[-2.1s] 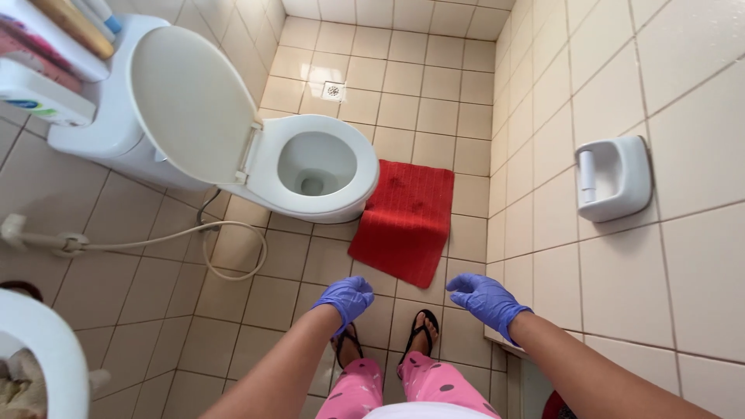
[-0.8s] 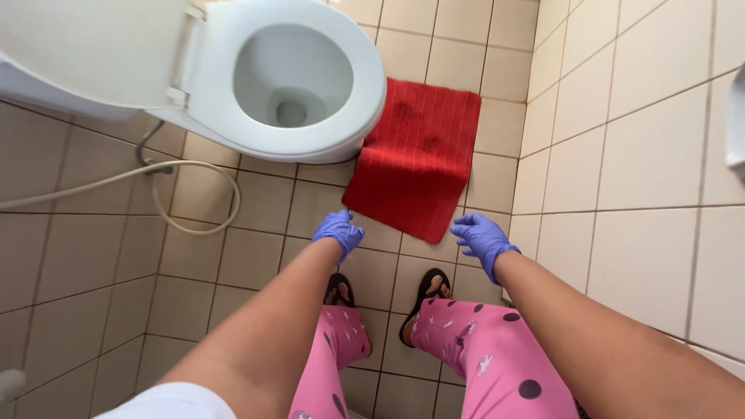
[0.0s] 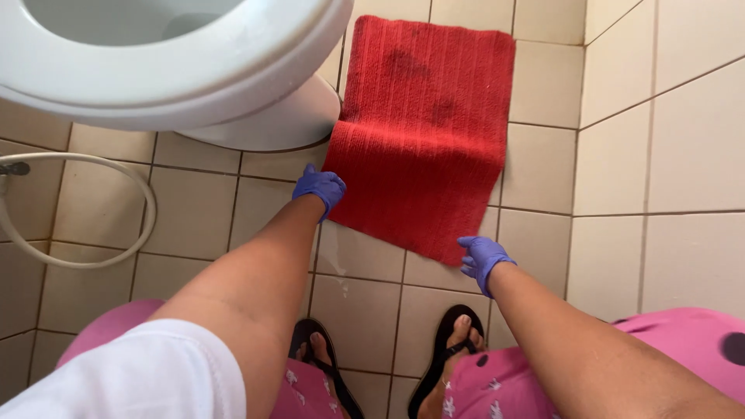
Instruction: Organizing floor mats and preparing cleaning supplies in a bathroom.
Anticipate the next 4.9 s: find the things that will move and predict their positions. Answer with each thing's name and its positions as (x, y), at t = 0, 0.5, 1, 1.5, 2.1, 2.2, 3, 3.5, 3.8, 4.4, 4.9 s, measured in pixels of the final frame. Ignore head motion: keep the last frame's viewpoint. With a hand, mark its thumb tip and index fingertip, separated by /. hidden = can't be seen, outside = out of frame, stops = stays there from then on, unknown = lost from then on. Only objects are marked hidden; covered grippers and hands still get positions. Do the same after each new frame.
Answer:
left hand: (337, 180)/(327, 169) (337, 202)/(343, 193) (338, 219)/(340, 211) (357, 236)/(355, 220) outside/(265, 298) outside/(224, 358) unknown
right hand: (460, 239)/(472, 237) (461, 239)/(482, 243) (478, 246)/(500, 245) (473, 228)/(479, 220) outside/(659, 369) outside unknown

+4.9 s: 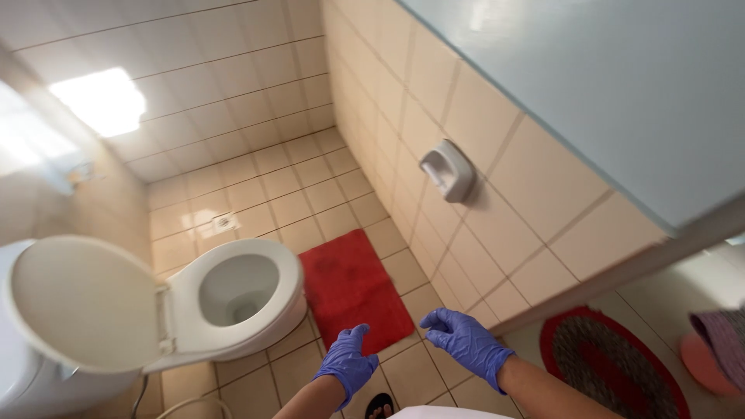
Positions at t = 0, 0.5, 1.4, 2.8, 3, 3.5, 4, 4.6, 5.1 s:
red and brown oval woven mat: (609, 368) (609, 368) (609, 368) (609, 368) (609, 368) (687, 410) (703, 404) outside (656, 382)
pink and grey oval woven mat: (722, 343) (722, 343) (722, 343) (722, 343) (722, 343) outside outside outside outside
left hand: (370, 360)/(364, 328) (495, 347)/(491, 316) (651, 387)/(642, 363) (669, 369)/(679, 367) (666, 359)/(653, 365) (619, 362)/(604, 363) (655, 361)/(649, 365) outside/(727, 370) (646, 412)/(641, 413)
right hand: (435, 336)/(425, 329) (567, 373)/(553, 363) outside/(742, 410) outside outside outside outside outside outside

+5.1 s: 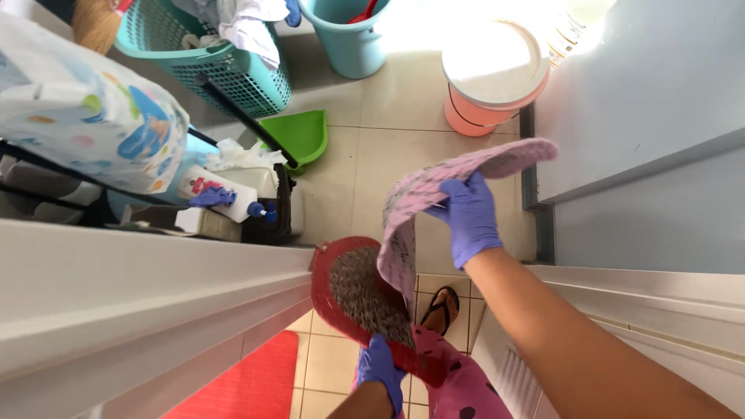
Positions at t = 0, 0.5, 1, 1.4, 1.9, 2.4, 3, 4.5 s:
red and brown oval woven mat: (370, 303) (356, 341) (385, 325) (384, 245) (424, 290) (421, 307) (432, 259) (428, 275)
pink and grey oval woven mat: (436, 192) (415, 195) (408, 212) stops
left hand: (378, 340)/(383, 333) (400, 406)/(372, 383) (380, 320)/(394, 315) (373, 238)/(381, 237) (365, 226)/(373, 230) (345, 263)/(357, 262) (349, 213)/(356, 218) (350, 233)/(359, 236)
right hand: (448, 189)/(448, 167) (490, 206)/(493, 191) (470, 295)/(460, 290) (469, 299)/(466, 279) (494, 243)/(491, 219) (477, 286)/(467, 267) (488, 243)/(486, 221) (486, 241)/(482, 220)

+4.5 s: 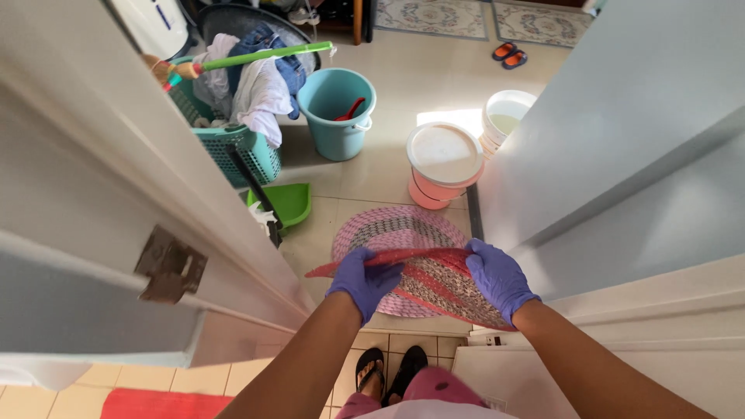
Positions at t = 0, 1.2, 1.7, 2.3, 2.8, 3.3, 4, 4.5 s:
red and brown oval woven mat: (431, 279) outside outside outside (362, 306) (352, 225) (333, 210) (337, 255)
left hand: (370, 250)/(374, 258) outside outside (305, 416)/(329, 414) (294, 381)/(318, 381) (243, 383)/(258, 372) outside/(212, 406) outside
right hand: (472, 258)/(468, 245) outside/(313, 416) outside outside/(252, 415) (368, 273)/(375, 259) (365, 194)/(374, 177) (307, 131)/(321, 130) (358, 278)/(363, 281)

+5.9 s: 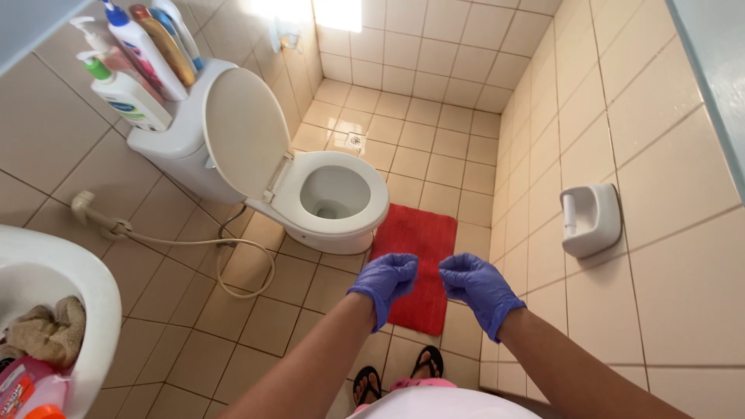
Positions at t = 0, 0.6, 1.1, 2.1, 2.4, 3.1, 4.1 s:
pink cleaner bottle with orange cap: (29, 393) (29, 393) (29, 393) (22, 392) (16, 398) outside (258, 368)
beige cleaning cloth: (49, 332) (49, 332) (49, 332) (42, 326) (51, 335) (183, 335) (391, 388)
left hand: (415, 268)/(412, 261) (338, 237)/(350, 256) (237, 292)/(241, 278) outside/(75, 376) (73, 418)/(57, 386) outside (251, 334)/(235, 313)
right hand: (438, 274)/(445, 266) (402, 226)/(408, 235) (264, 268)/(265, 271) (105, 329)/(93, 333) (106, 333)/(116, 325) (196, 278)/(184, 289) (388, 366)/(387, 335)

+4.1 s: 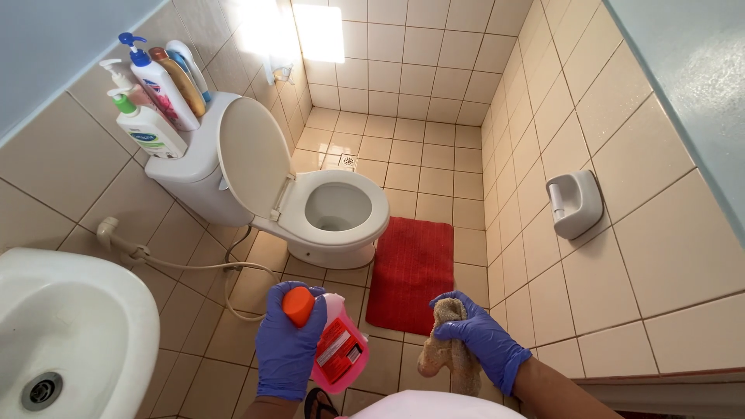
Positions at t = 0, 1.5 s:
pink cleaner bottle with orange cap: (328, 340) (371, 375)
beige cleaning cloth: (449, 346) (515, 368)
left hand: (321, 308)/(303, 292) (389, 360)/(365, 350)
right hand: (441, 332)/(434, 307) (514, 381)/(502, 366)

